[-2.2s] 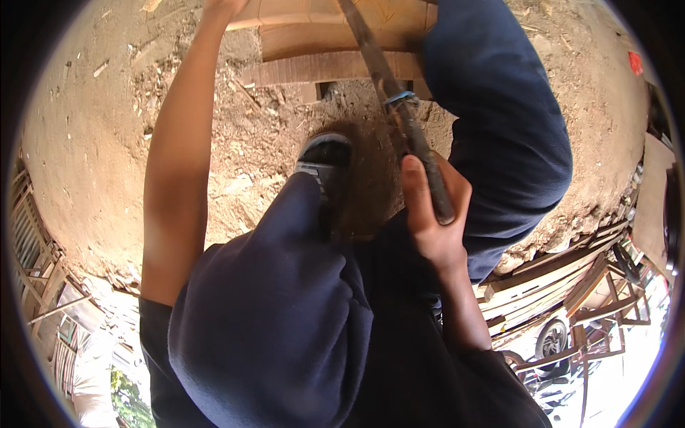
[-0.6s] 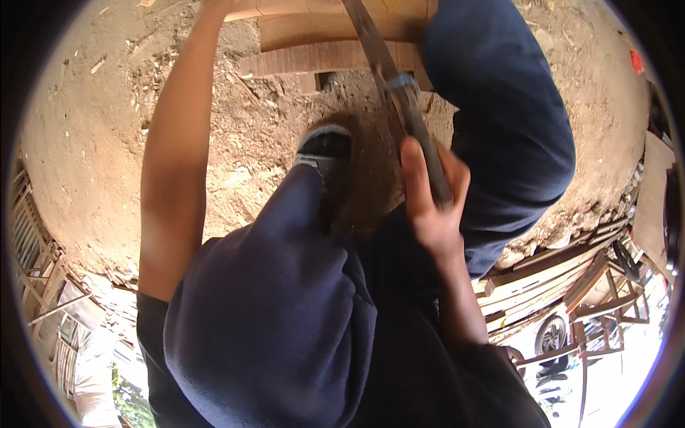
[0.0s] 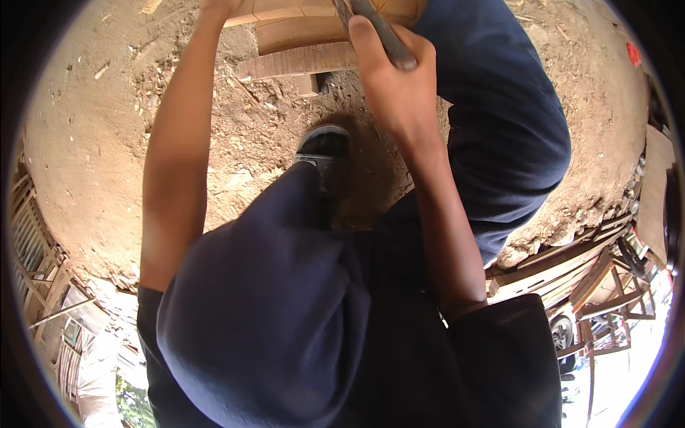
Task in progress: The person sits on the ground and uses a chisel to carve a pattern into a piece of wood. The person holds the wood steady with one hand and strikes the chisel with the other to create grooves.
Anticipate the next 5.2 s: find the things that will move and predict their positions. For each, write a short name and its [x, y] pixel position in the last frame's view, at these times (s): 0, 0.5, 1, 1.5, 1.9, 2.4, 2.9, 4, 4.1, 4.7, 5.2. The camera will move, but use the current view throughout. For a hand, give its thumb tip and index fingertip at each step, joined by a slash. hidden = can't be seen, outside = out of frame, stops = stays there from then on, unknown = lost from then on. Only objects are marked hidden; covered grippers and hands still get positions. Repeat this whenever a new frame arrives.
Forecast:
hand saw with blue tie on handle: [366, 17] [448, 76] [384, 132] [399, 193] [367, 221] [367, 225] [386, 190] [346, 108] [343, 106] [342, 108] [348, 118]
curved wooden slat with zigzag marks: [310, 7] [316, 7] [307, 47] [368, 261] [392, 164] [415, 149] [387, 105] [330, 3] [329, 0] [324, 3] [324, 4]
left hand: outside outside outside/[224, 27] [295, 74]/[260, 82] [319, 92]/[285, 87] [321, 92]/[285, 83] [312, 80]/[275, 68] [292, 68]/[266, 36] [297, 66]/[272, 34] [296, 67]/[292, 42] [295, 65]/[294, 38]
right hand: [358, 31]/[356, 55] [471, 142]/[458, 170] [418, 239]/[419, 248] [412, 276]/[411, 281] [386, 287]/[387, 284] [382, 290]/[385, 287] [396, 273]/[398, 276] [362, 194]/[379, 204] [359, 192]/[377, 202] [357, 198]/[371, 205] [359, 205]/[372, 213]

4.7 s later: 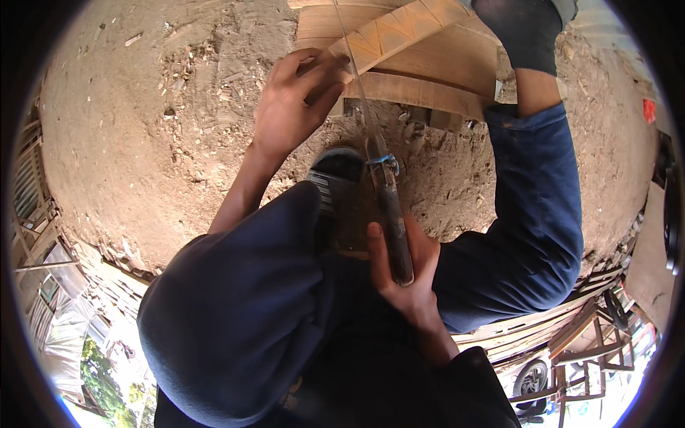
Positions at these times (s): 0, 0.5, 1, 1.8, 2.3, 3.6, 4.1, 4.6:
hand saw with blue tie on handle: [375, 141] [378, 151] [378, 156] [386, 166] [383, 157] [381, 159] [386, 180] [380, 161]
curved wooden slat with zigzag marks: [383, 36] [384, 37] [381, 37] [383, 40] [381, 40] [372, 48] [373, 49] [365, 50]
right hand: [371, 228]/[382, 237] [371, 234]/[381, 244] [373, 238]/[383, 250] [378, 238]/[390, 254] [377, 230]/[387, 243] [376, 239]/[385, 249] [381, 248]/[392, 264] [376, 240]/[382, 250]

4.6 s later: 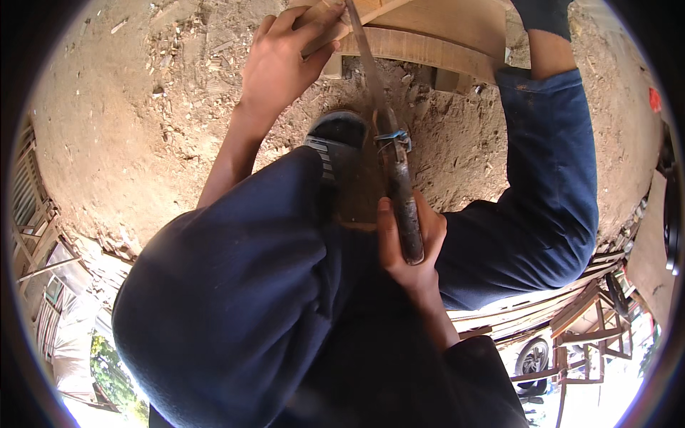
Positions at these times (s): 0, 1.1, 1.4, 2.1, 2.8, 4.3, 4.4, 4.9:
hand saw with blue tie on handle: [386, 122] [382, 117] [380, 120] [385, 123] [384, 117] [388, 126] [387, 116] [391, 109]
left hand: [330, 47]/[340, 16] [335, 45]/[348, 13] [335, 45]/[343, 14] [329, 47]/[344, 10] [339, 20]/[329, 21] stops
right hand: [383, 209]/[391, 220] [373, 201]/[382, 213] [372, 202]/[381, 212] [377, 207]/[384, 219] [374, 198]/[386, 214] [380, 200]/[386, 210] [378, 194]/[385, 204] [382, 187]/[388, 199]

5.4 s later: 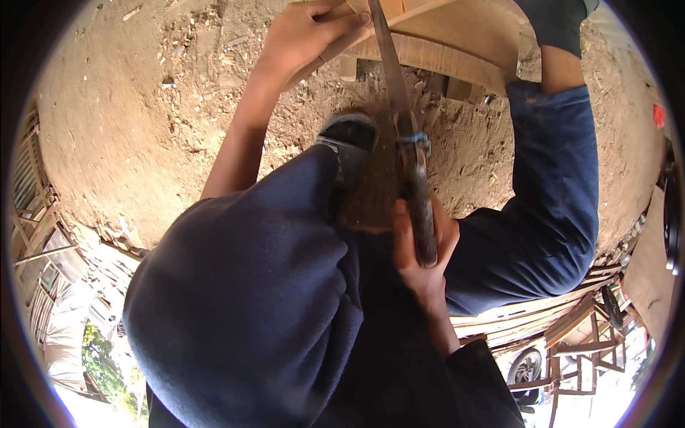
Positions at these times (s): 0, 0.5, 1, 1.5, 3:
hand saw with blue tie on handle: [407, 126] [394, 95] [399, 103] [394, 96] [401, 82]
curved wooden slat with zigzag marks: [395, 11] [390, 12] [397, 7] [391, 4] [409, 2]
left hand: [347, 20]/[344, 22] [352, 18]/[345, 27] [337, 3]/[325, 10] [347, 10]/[332, 10] [352, 58]/[330, 26]
right hand: [394, 195]/[400, 207] [380, 166]/[387, 179] [385, 168]/[394, 184] [385, 163]/[393, 181] [393, 163]/[397, 170]

